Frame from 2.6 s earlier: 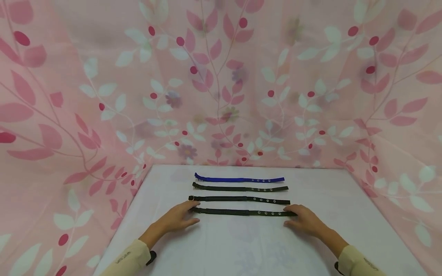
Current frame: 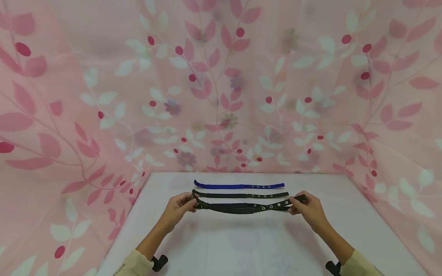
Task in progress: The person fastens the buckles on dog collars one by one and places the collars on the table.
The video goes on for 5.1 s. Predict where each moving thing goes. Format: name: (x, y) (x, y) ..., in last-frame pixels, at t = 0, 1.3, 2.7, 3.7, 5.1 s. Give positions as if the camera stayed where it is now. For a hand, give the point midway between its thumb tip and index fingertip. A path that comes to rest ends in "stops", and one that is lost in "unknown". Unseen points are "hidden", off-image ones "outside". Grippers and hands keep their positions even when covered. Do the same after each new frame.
dark green dog collar: (242, 211) (240, 208) (243, 220) (243, 227) (241, 241)
left hand: (196, 201) (201, 194) (205, 191) (223, 192) (233, 196)
right hand: (290, 201) (275, 197) (268, 198) (250, 202) (236, 202)

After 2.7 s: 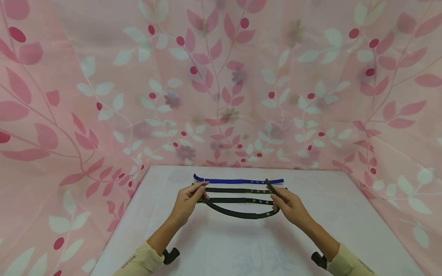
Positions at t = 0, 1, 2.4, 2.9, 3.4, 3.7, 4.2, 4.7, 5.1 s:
dark green dog collar: (243, 215) (243, 222) (241, 236) (241, 230) (238, 223) (238, 225) (243, 210) (241, 206) (241, 206)
left hand: (205, 187) (223, 188) (233, 192) (235, 196) (232, 192) (225, 185) (201, 172) (191, 172) (190, 173)
right hand: (268, 194) (251, 198) (237, 198) (234, 198) (235, 203) (234, 203) (239, 201) stops

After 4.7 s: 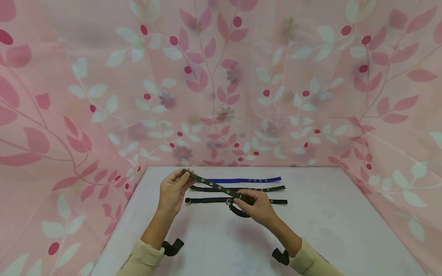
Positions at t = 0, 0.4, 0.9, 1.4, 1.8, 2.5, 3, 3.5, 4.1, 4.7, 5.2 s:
dark green dog collar: (238, 205) (238, 205) (241, 205) (242, 206) (243, 207) (238, 208) (236, 210) (235, 210) (238, 217) (230, 210) (237, 213)
left hand: (187, 173) (187, 173) (189, 176) (191, 179) (192, 182) (228, 207) (230, 206) (230, 206) (235, 215) (232, 213) (232, 210)
right hand: (233, 200) (234, 201) (237, 201) (239, 201) (241, 201) (238, 201) (235, 202) (235, 201) (232, 194) (226, 196) (240, 181)

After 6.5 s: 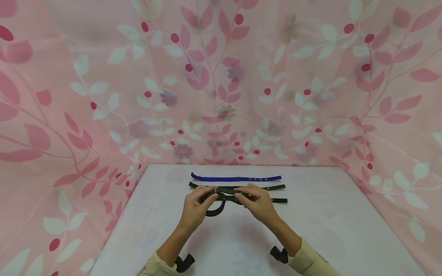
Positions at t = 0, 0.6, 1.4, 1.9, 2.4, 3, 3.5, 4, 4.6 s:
dark green dog collar: (222, 202) (222, 204) (222, 206) (221, 209) (221, 208) (221, 205) (230, 206) stops
left hand: (215, 192) (218, 195) (217, 190) (219, 192) (216, 189) (212, 188) (192, 178) (191, 178) (193, 183)
right hand: (235, 195) (232, 198) (226, 194) (222, 201) (224, 201) (225, 201) (228, 204) (227, 204) (231, 205)

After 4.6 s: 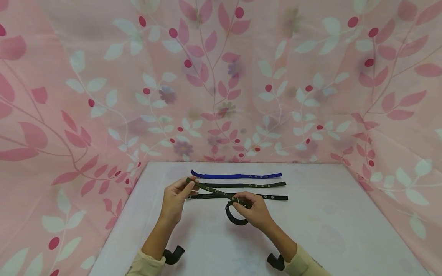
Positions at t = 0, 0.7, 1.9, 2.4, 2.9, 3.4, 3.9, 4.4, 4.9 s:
dark green dog collar: (233, 207) (229, 207) (219, 202) (222, 200) (222, 197) (227, 206) (229, 209) (228, 208) (223, 205)
left hand: (193, 182) (224, 208) (213, 203) (216, 204) (215, 198) (221, 208) (224, 211) (222, 205) (219, 201)
right hand: (232, 204) (233, 200) (240, 195) (240, 198) (240, 197) (235, 188) (231, 185) (232, 189) (231, 194)

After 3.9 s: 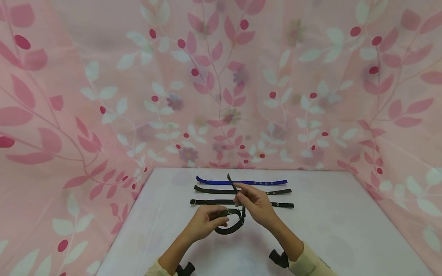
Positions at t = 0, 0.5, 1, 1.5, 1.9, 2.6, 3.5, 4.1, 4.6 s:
left hand: (228, 217) (227, 211) (223, 207) (220, 206) (222, 207) (224, 206) (220, 203) (204, 197) (210, 209)
right hand: (235, 191) (236, 195) (236, 200) (234, 202) (233, 207) (231, 205) (229, 209) (233, 209) (235, 208)

